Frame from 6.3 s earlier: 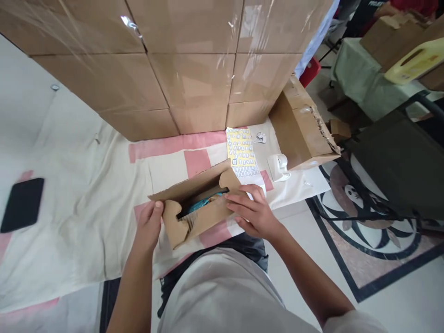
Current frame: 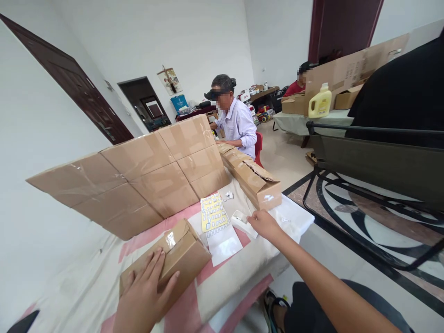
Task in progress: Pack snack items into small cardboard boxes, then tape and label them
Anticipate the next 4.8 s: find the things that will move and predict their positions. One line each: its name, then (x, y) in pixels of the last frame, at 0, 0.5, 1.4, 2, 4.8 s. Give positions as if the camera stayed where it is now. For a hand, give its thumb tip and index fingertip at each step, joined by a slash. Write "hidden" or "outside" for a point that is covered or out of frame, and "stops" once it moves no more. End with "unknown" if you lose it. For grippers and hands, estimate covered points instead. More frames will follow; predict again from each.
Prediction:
right hand: (249, 217)/(252, 225) (252, 219)/(255, 226) (257, 226)/(262, 224) (254, 225)/(265, 224) (174, 318)/(184, 318)

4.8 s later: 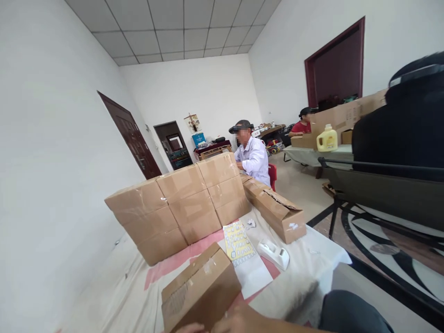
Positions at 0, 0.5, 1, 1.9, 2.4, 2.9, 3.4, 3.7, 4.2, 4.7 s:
small brown cardboard box with printed stamp: (201, 291) (201, 291) (201, 291) (201, 290) (201, 290) (199, 290) (201, 288) (191, 288) (185, 292) (185, 292)
right hand: outside outside outside (215, 275)/(210, 257) (214, 274)/(209, 258) (214, 273)/(211, 259) (214, 273)/(210, 260) (215, 263)/(215, 244) (237, 261)/(240, 247) (240, 250)/(238, 250)

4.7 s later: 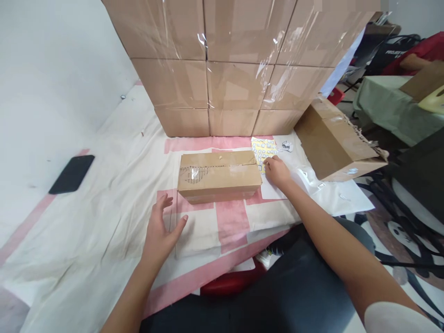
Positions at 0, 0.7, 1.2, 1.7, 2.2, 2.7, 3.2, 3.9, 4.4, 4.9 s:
small brown cardboard box with printed stamp: (219, 176) (219, 176) (217, 177) (211, 176) (211, 175) (210, 175) (212, 175) (211, 176) (210, 177) (213, 189)
small blue-edged label sticker: hidden hidden (274, 165) (279, 163) (276, 165) (256, 169) (257, 177) (250, 176) (249, 178) hidden
left hand: (185, 216)/(166, 193) (189, 214)/(177, 193) (197, 209)/(185, 190) (200, 206)/(189, 195) (201, 206)/(189, 196) (199, 207)/(187, 196) (201, 206)/(190, 196) (202, 207)/(189, 197) (202, 207)/(187, 195) (202, 207)/(191, 197)
right hand: (269, 165)/(264, 164) (272, 169)/(266, 165) (274, 167)/(271, 165) (282, 169)/(276, 169) (278, 170)/(274, 170) (257, 179)/(255, 169) (257, 182)/(258, 178) (250, 181)/(244, 166) (249, 191)/(243, 170) (251, 225)/(255, 167)

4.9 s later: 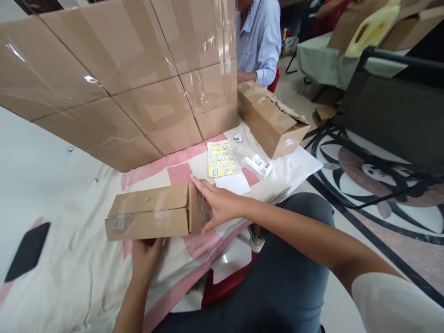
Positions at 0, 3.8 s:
left hand: (165, 229)/(154, 223) (38, 153)/(26, 144)
right hand: (204, 231)/(189, 176) (48, 144)/(46, 136)

